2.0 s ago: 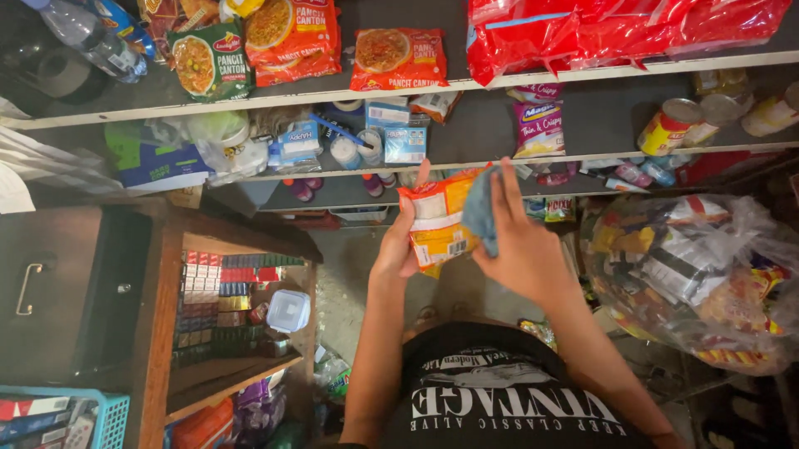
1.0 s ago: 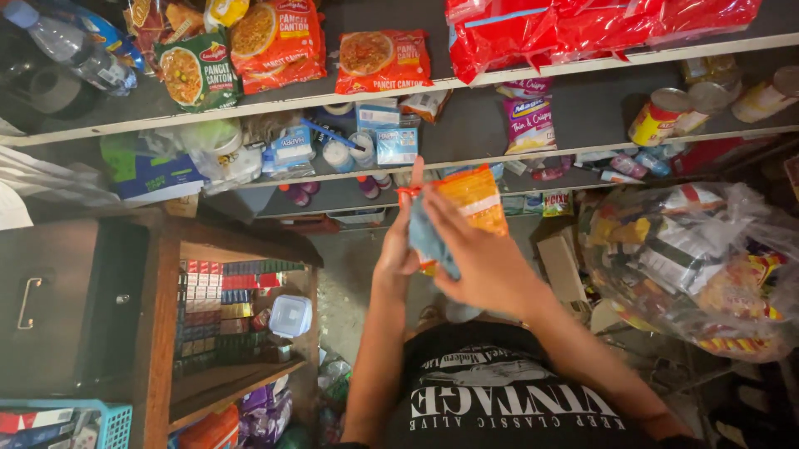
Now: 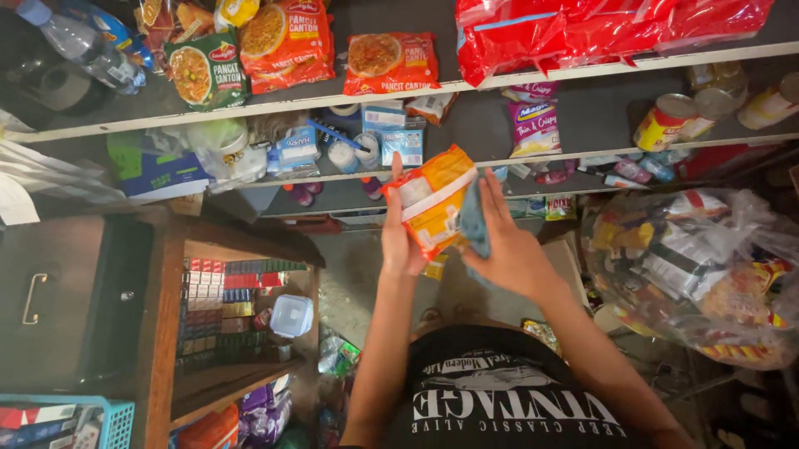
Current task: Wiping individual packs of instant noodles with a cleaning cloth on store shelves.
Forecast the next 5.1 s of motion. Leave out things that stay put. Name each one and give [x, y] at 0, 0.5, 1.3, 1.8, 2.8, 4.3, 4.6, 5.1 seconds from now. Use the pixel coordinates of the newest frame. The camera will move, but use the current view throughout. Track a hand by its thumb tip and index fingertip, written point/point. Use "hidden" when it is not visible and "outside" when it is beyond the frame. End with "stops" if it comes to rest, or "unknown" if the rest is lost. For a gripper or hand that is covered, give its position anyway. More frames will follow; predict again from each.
orange instant noodle pack: [433, 201] [462, 194] [461, 196] [451, 198] [433, 191] [443, 180] [465, 184] [452, 180]
blue cleaning cloth: [473, 220] [463, 284] [507, 289] [510, 236] [480, 218] [492, 282] [499, 273] [522, 242]
left hand: [389, 188]/[398, 156] [434, 215]/[451, 171] [437, 214]/[437, 187] [438, 217]/[419, 165] [389, 195]/[399, 164] [404, 215]/[421, 183] [418, 230]/[413, 185] [421, 181]/[419, 168]
right hand: [465, 254]/[484, 179] [454, 250]/[480, 184] [515, 207]/[491, 201] [526, 203]/[531, 161] [483, 223]/[489, 173] [492, 234]/[478, 218] [486, 231]/[488, 218] [512, 188]/[512, 177]

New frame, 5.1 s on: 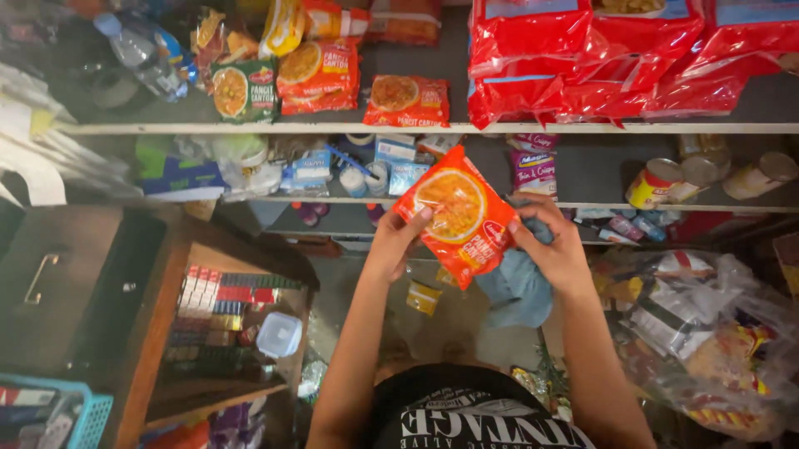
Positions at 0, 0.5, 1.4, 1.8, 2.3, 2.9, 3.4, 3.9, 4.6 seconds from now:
orange instant noodle pack: [457, 215] [388, 37] outside outside outside outside hidden hidden hidden
orange instant noodle pack: [407, 101] [407, 101] [407, 101] [407, 101] [407, 101] [407, 101] [407, 101] [420, 105] [440, 200]
blue cleaning cloth: [516, 281] [452, 175] outside outside [283, 14] [325, 77] [447, 199] [440, 209] [482, 311]
left hand: [428, 212]/[429, 200] [350, 73]/[318, 47] outside outside outside outside [385, 131]/[383, 100] [407, 123]/[398, 103] [383, 188]/[406, 152]
right hand: [512, 229]/[513, 219] [425, 76]/[437, 47] outside outside outside outside [429, 140]/[439, 92] [436, 168]/[451, 120] [483, 286]/[467, 260]

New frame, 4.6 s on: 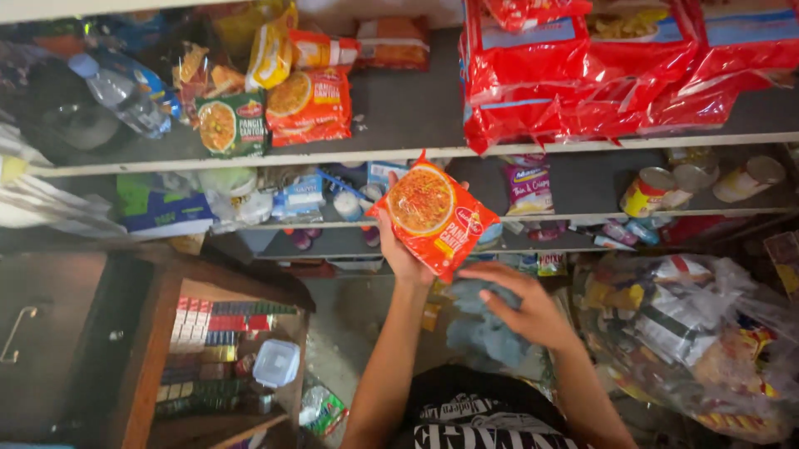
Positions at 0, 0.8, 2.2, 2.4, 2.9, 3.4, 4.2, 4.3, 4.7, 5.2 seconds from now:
orange instant noodle pack: [433, 216] [459, 255] [466, 281] [456, 278] [451, 282] [449, 283] [451, 280] [451, 286] [451, 309] [447, 313]
blue cleaning cloth: [484, 324] [481, 304] [491, 235] [474, 251] [471, 275] [470, 295] [481, 234] [417, 270] [428, 274] [431, 273]
left hand: [376, 208]/[395, 171] [404, 242]/[441, 212] [435, 250]/[468, 239] [427, 245]/[460, 226] [430, 257]/[451, 247] [426, 251]/[453, 243] [413, 249]/[442, 241] [425, 267]/[444, 226] [422, 264]/[452, 244] [431, 260]/[444, 242]
right hand: [483, 298]/[465, 274] [460, 339]/[436, 308] [487, 245]/[482, 215] [466, 280]/[465, 246] [469, 251]/[465, 225] [475, 251]/[469, 219] [532, 257]/[522, 196] [443, 294]/[425, 242] [454, 272]/[442, 238] [455, 272]/[442, 242]

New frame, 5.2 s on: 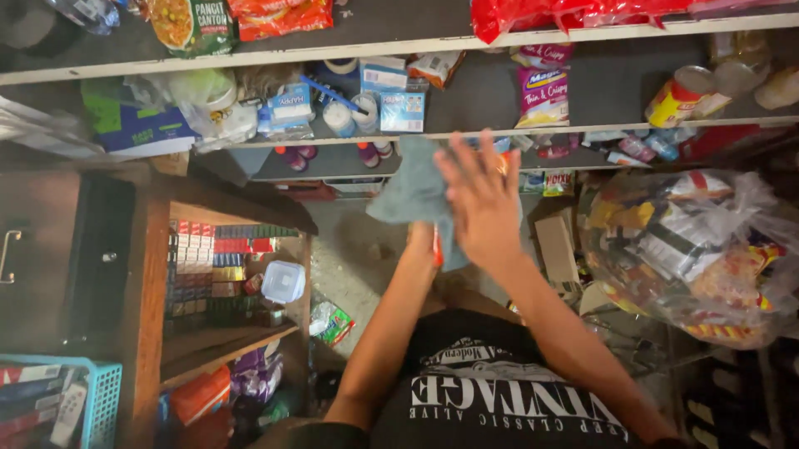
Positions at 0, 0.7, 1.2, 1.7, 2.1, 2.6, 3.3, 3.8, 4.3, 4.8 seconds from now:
orange instant noodle pack: [439, 237] [438, 225] [453, 204] [479, 206] [460, 200] [472, 187] [467, 199] [467, 178] [454, 193] [440, 209]
blue cleaning cloth: [422, 193] [446, 185] [466, 195] [501, 204] [534, 193] [462, 192] [465, 175] [450, 199] [444, 172] [466, 196]
left hand: [424, 180]/[439, 159] [431, 179]/[458, 166] [432, 176]/[448, 155] [456, 190]/[419, 139] [441, 208]/[459, 185] [420, 198]/[446, 167] [430, 181]/[459, 163] [420, 172]/[442, 153] [408, 207]/[427, 173] [412, 188]/[432, 180]
right hand: [449, 192]/[434, 158] [458, 194]/[448, 154] [481, 197]/[487, 165] [495, 206]/[491, 180] [573, 172]/[550, 162] [425, 229]/[433, 183] [442, 216]/[431, 176] [420, 248]/[412, 201] [417, 242]/[415, 189] [447, 185]/[449, 137]

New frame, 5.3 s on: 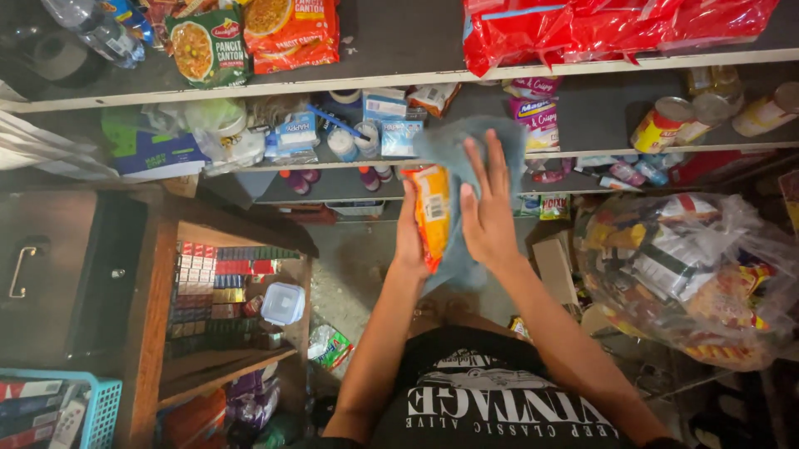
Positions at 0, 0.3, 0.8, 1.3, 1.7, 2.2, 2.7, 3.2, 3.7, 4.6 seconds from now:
orange instant noodle pack: [433, 216] [440, 196] [463, 206] [420, 203] [444, 196] [429, 221] [425, 220] [459, 178] [447, 208] [464, 222]
blue cleaning cloth: [467, 187] [458, 196] [481, 240] [512, 204] [444, 208] [450, 212] [444, 173] [450, 198] [501, 237] [505, 215]
left hand: [404, 186]/[436, 171] [431, 181]/[425, 156] [442, 205]/[422, 164] [410, 204]/[409, 172] [406, 188]/[431, 165] [433, 209]/[440, 208] [423, 203]/[444, 194] [402, 202]/[425, 190] [428, 208]/[448, 192] [466, 228]/[462, 187]
right hand: [456, 191]/[462, 148] [428, 232]/[455, 185] [475, 217]/[476, 191] [548, 175]/[514, 167] [425, 271]/[443, 198] [468, 177]/[461, 139] [450, 198]/[442, 157] [417, 253]/[417, 210] [535, 179]/[513, 171] [517, 187]/[526, 153]

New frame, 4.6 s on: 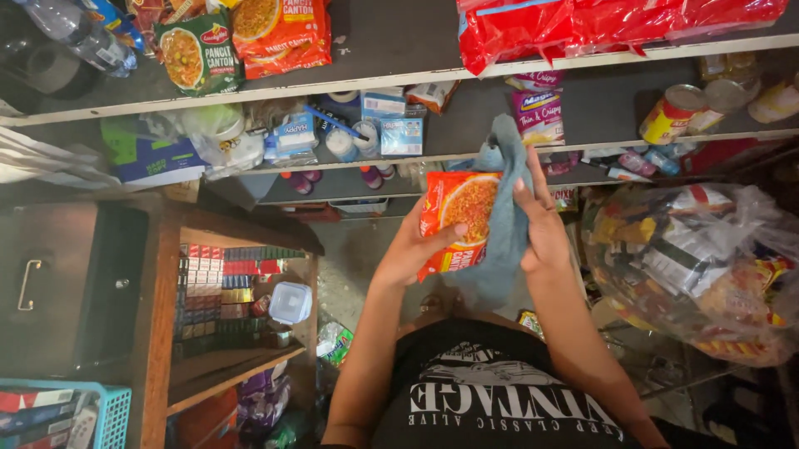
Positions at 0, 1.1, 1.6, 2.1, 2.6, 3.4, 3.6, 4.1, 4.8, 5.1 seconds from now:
orange instant noodle pack: [462, 221] [441, 201] [447, 225] [456, 226] [423, 198] [446, 210] [452, 203] [442, 205] [448, 206] [444, 183]
blue cleaning cloth: [504, 212] [507, 215] [514, 212] [523, 204] [560, 184] [480, 212] [493, 222] [504, 210] [467, 167] [426, 218]
left hand: [464, 229]/[459, 186] [392, 232]/[415, 186] [419, 207]/[405, 196] [418, 210]/[442, 189] [366, 196]/[379, 159] [405, 208]/[425, 172] [396, 204]/[417, 167] [378, 206]/[398, 170] [398, 200]/[417, 167] [383, 186]/[396, 151]
right hand: [515, 184]/[524, 148] [510, 194]/[522, 160] [509, 202]/[523, 161] [518, 194]/[526, 160] [613, 182]/[586, 151] [498, 181]/[496, 139] [524, 177]/[520, 152] [521, 173]/[518, 165] [485, 187]/[481, 161] [437, 246]/[414, 216]

